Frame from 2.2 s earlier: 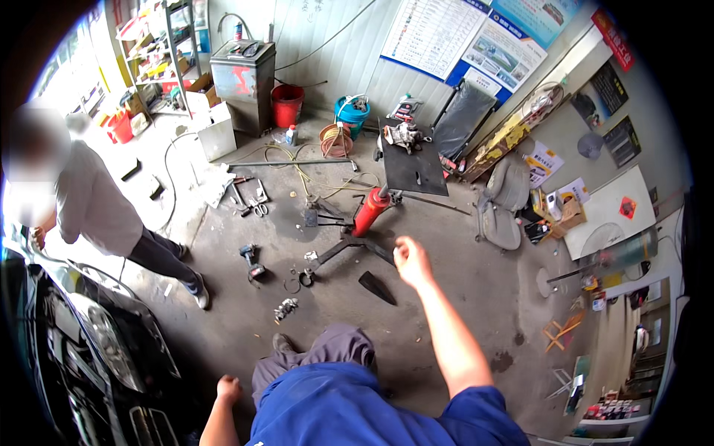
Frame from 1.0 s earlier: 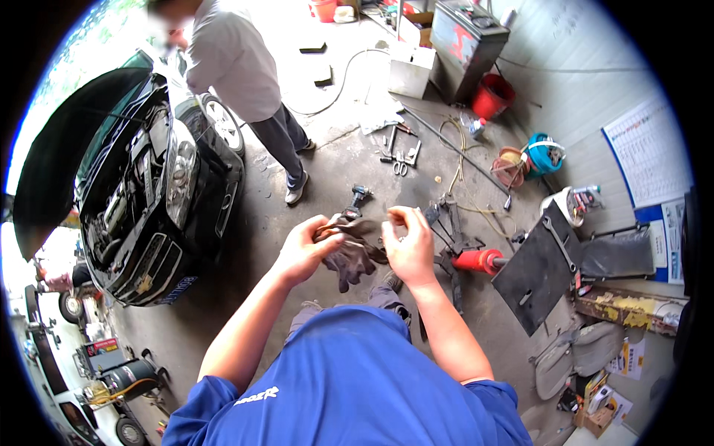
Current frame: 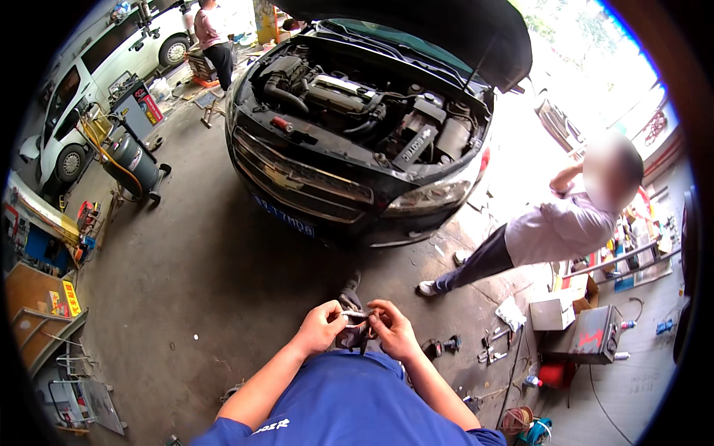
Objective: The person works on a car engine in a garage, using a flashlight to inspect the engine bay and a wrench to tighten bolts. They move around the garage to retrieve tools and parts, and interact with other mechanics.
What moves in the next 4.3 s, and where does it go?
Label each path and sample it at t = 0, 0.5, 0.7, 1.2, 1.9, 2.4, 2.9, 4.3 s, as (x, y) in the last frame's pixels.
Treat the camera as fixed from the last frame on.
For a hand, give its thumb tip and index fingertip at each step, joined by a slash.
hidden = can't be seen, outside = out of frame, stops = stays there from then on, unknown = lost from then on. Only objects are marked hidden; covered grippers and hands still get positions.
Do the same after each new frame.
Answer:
grey knit work glove: (356, 319) (301, 163) (293, 148) (284, 103) (268, 96) (276, 76) (285, 88) hidden
grey knit work glove: (357, 334) (306, 178) (300, 167) hidden hidden hidden hidden (267, 106)
left hand: (344, 317)/(340, 321) (303, 193)/(290, 192) (280, 168)/(273, 166) (284, 136)/(293, 123) (285, 128)/(291, 124) (294, 85)/(301, 83) (316, 113)/(327, 106) (306, 101)/(310, 88)
right hand: (371, 318)/(369, 306) (309, 192)/(310, 196) (311, 173)/(317, 177) (300, 127)/(292, 133) (267, 110)/(271, 113) (287, 103)/(291, 106) (272, 114)/(278, 121) (276, 121)/(283, 125)

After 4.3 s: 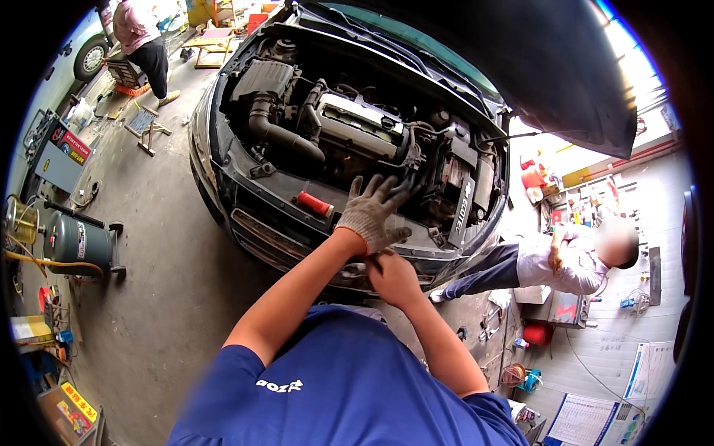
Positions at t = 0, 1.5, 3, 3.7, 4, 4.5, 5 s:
grey knit work glove: (374, 263) (376, 234) (381, 262) (399, 231) (389, 256) (409, 235) (388, 235)
left hand: (404, 224)/(400, 193) (369, 231)/(365, 207) (371, 256)/(366, 256) (386, 269)/(379, 267) (399, 261)/(392, 258) (407, 283)/(404, 278) (410, 285)/(403, 282)
right hand: (368, 262)/(374, 262) (367, 246)/(376, 251) (404, 265)/(405, 248) (420, 250)/(406, 222) (381, 264)/(372, 247) (399, 215)/(385, 210) (376, 235)/(369, 216)

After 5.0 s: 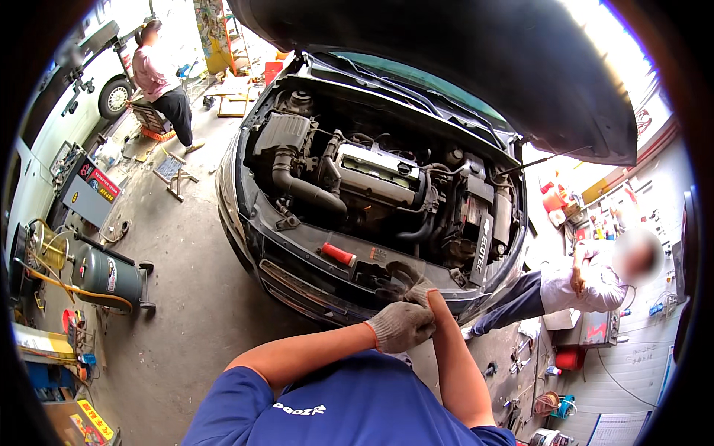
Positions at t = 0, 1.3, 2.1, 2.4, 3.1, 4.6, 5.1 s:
left hand: (431, 330)/(425, 326) (431, 342)/(423, 340) (430, 265)/(423, 264) (390, 172)/(382, 161) (375, 169)/(376, 154) stops
right hand: (399, 283)/(393, 265) (405, 269)/(411, 241) (430, 247)/(432, 238) (419, 190)/(420, 187) (420, 196)/(419, 196) (421, 192)/(424, 191) (417, 193)/(417, 185)

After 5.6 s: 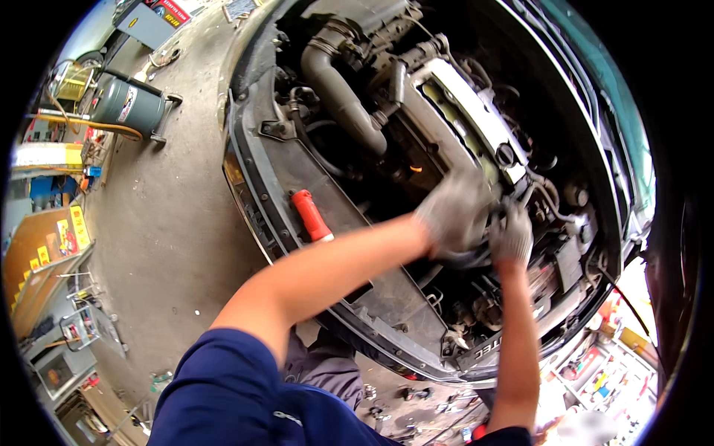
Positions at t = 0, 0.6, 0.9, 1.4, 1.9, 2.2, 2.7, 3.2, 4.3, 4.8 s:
left hand: (475, 211)/(487, 184) (165, 307)/(168, 305) (144, 311)/(148, 309) (142, 318)/(147, 319) (117, 291)/(122, 291) (68, 246)/(70, 246) (61, 194)/(64, 196) (66, 138)/(68, 139) (65, 114)/(66, 117) (61, 96)/(62, 97)
right hand: (494, 216)/(503, 200) (275, 308)/(288, 293) (234, 270)/(249, 266) (187, 188)/(194, 185) (75, 170)/(79, 168) (98, 177)/(101, 180) (68, 123)/(73, 121) (86, 97)/(89, 98) (80, 58)/(81, 59) (85, 68)/(87, 68)

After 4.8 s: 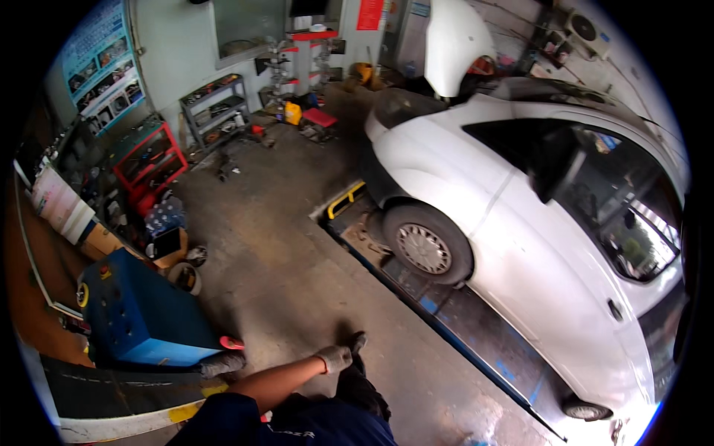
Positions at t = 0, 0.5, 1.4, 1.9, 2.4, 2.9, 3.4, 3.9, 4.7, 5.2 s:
left hand: (351, 358)/(347, 356) (208, 323)/(209, 324) (206, 198)/(208, 202) (199, 191)/(201, 194) (186, 149)/(187, 152) (191, 134)/(190, 139) (196, 109)/(196, 111) (201, 104)/(202, 104) stops
right hand: (402, 439)/(397, 440) (422, 278)/(421, 282) (336, 203)/(338, 204) (273, 108)/(274, 112) (277, 138)/(278, 138) (262, 100)/(263, 103) (249, 122)/(248, 125) (228, 103)/(229, 109) (215, 111)/(216, 117) (207, 113)/(207, 119)

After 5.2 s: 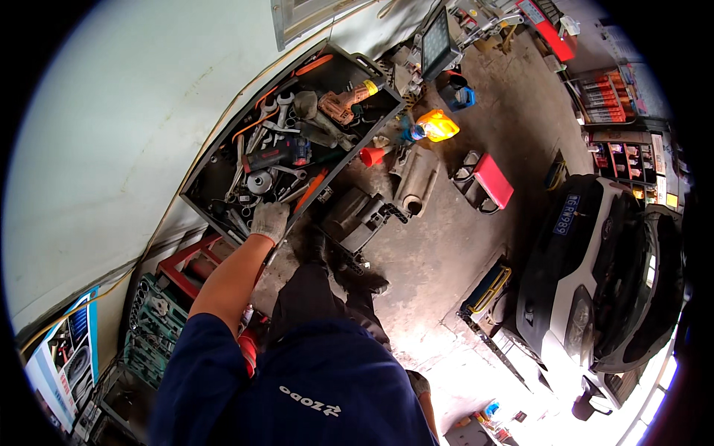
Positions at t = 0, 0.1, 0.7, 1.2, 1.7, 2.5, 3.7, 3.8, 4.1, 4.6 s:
left hand: (280, 215)/(281, 213) (280, 214)/(281, 212) (274, 214)/(267, 205) (305, 256)/(293, 247) (369, 252)/(358, 242) (498, 314)/(495, 309) (500, 393)/(501, 388) (502, 395)/(502, 390) (502, 420)/(502, 418) (482, 442)/(482, 439)
right hand: (407, 370)/(406, 370) (406, 370)/(405, 370) (413, 361)/(409, 361) (402, 355)/(397, 353) (418, 362)/(414, 359) (433, 407)/(426, 401) outside outside/(439, 442) (456, 436)/(456, 432) outside

